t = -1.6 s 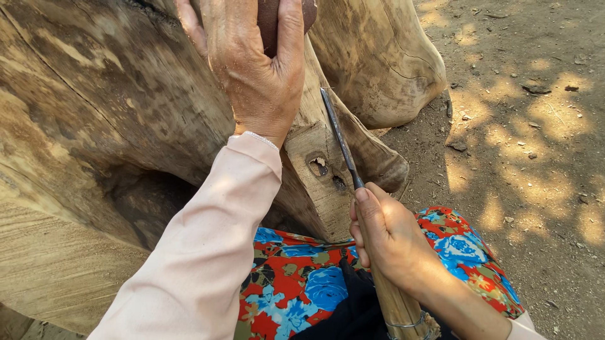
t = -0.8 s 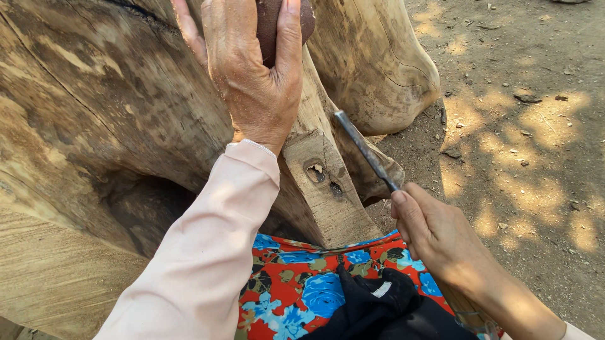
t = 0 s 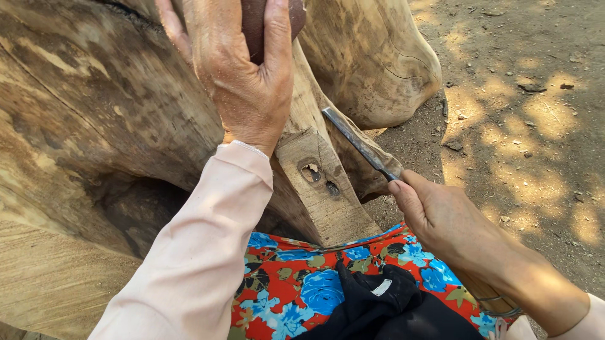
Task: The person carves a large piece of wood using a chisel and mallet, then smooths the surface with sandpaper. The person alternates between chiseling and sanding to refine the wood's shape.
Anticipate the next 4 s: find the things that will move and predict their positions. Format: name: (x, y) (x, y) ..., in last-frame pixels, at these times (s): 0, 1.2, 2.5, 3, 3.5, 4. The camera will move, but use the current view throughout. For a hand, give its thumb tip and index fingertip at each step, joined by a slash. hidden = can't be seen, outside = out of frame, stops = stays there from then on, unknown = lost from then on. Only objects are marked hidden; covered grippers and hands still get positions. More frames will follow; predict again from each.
metal chisel with wooden handle: (389, 177) (395, 180) (380, 192) (367, 181) (354, 140) (366, 167)
left hand: outside (282, 3)/outside (277, 8)/outside (280, 10)/outside (282, 7)/outside (285, 9)/outside
right hand: (390, 179)/(399, 196) (399, 186)/(411, 201) (387, 201)/(394, 230) (369, 190)/(375, 204) (356, 156)/(363, 161) (366, 177)/(371, 182)

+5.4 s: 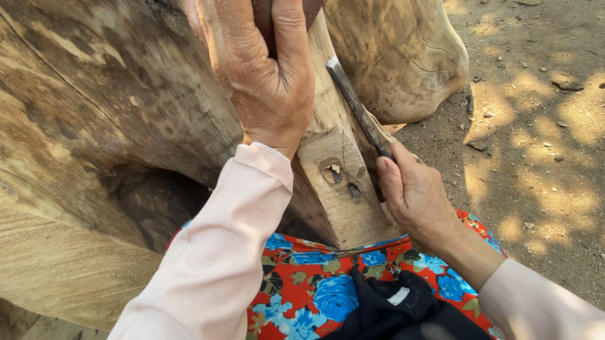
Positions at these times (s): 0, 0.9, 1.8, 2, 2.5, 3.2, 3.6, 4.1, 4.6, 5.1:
metal chisel with wooden handle: (382, 151) (384, 151) (374, 184) (376, 182) (390, 192) (382, 191) (400, 181) (424, 184) (427, 179) (419, 201)
dark red sandpaper: (266, 21) (260, 9) (262, 18) (261, 19) (262, 22) (263, 21) (263, 17) (262, 17) (261, 10) (262, 9)
right hand: (377, 155)/(383, 159) (385, 165)/(392, 177) (379, 189)/(373, 230) (376, 190)/(376, 220) (394, 194)/(390, 227) (384, 200)/(385, 220) (407, 187)/(410, 204) (423, 190)/(441, 201) (426, 184)/(441, 193) (419, 203)/(427, 212)

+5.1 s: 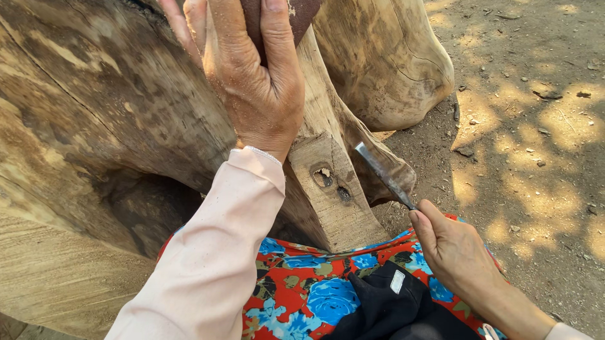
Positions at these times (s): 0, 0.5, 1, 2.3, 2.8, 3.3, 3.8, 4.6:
metal chisel with wooden handle: (409, 205) (382, 188) (453, 161) (434, 120) (429, 116) (417, 110) (429, 115) (430, 121)
dark red sandpaper: (254, 21) (255, 26) (253, 29) (250, 44) (249, 45) (249, 48) (250, 45) (249, 43)
left hand: outside (279, 4)/outside outside (270, 11)/(257, 3) (270, 13)/(260, 11) (272, 13)/(266, 21) (273, 9)/(267, 17) (270, 10)/(263, 14)
right hand: (409, 207)/(417, 216) (383, 197)/(388, 209) (463, 171)/(465, 182) (446, 130)/(446, 119) (445, 127)/(446, 119) (439, 113)/(439, 106) (448, 124)/(453, 118) (442, 130)/(448, 120)

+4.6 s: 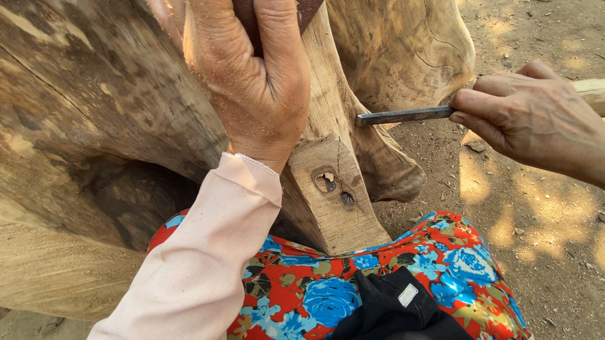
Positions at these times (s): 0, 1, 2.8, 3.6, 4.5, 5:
dark red sandpaper: (248, 17) (243, 17) (366, 41) (391, 63) (363, 121) (369, 157)
left hand: outside outside (312, 29)/(311, 1) (316, 20)/outside (302, 29)/outside (307, 27)/outside
right hand: (456, 124)/(464, 113) (450, 135)/(459, 124) outside (378, 99)/(384, 92) (363, 133)/(355, 107) (366, 138)/(354, 114)

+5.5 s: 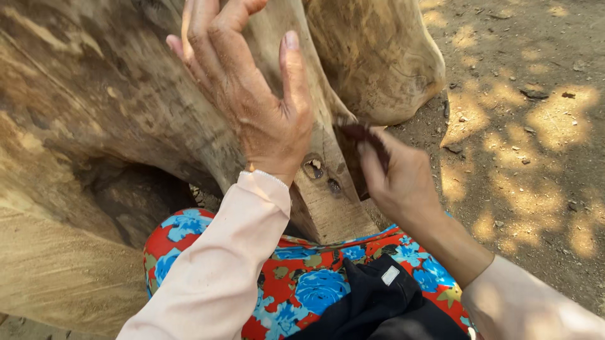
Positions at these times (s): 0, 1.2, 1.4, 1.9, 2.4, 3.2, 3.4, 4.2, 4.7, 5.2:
dark red sandpaper: (359, 142) (359, 143) (362, 172) (358, 159) (354, 131) (351, 136) (363, 172) (371, 184) (365, 166) (366, 146)
left hand: (293, 39)/(257, 4) (294, 37)/(255, 9) (296, 37)/(257, 2) (294, 42)/(261, 10) (295, 39)/(261, 3) (293, 41)/(259, 5) (292, 39)/(259, 3) (292, 42)/(263, 7) (286, 62)/(264, 9) (282, 65)/(262, 10)
right hand: (357, 142)/(349, 123) (366, 162)/(354, 132) (369, 171)/(351, 139) (368, 164)/(354, 136) (364, 153)/(353, 131) (363, 151)/(349, 121) (372, 167)/(353, 137) (359, 173)/(349, 156) (365, 165)/(356, 152) (363, 141)/(353, 125)

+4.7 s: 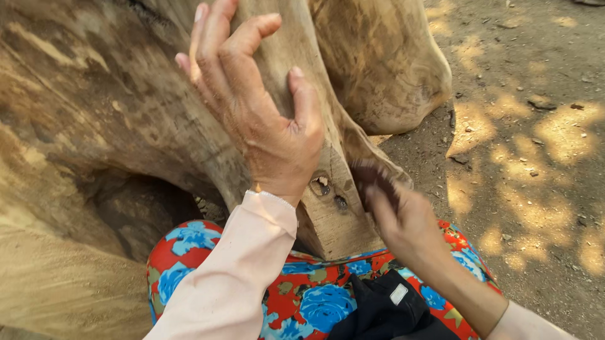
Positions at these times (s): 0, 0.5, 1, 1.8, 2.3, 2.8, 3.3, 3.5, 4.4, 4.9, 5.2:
dark red sandpaper: (371, 178) (372, 158) (366, 137) (341, 104) (321, 62) (339, 97) (353, 126) (358, 184) (379, 167) (357, 176) (359, 194)
left hand: (293, 75)/(272, 23) (289, 78)/(271, 24) (273, 82)/(212, 21) (269, 77)/(204, 19) (267, 75)/(208, 21) (268, 72)/(208, 19) (268, 71)/(211, 17) (266, 72)/(210, 16) (265, 76)/(208, 23) (268, 76)/(216, 33) (266, 80)/(209, 35)
right hand: (370, 177)/(361, 163) (369, 153)/(359, 135) (363, 137)/(349, 112) (344, 128)/(332, 95) (327, 85)/(317, 42) unknown

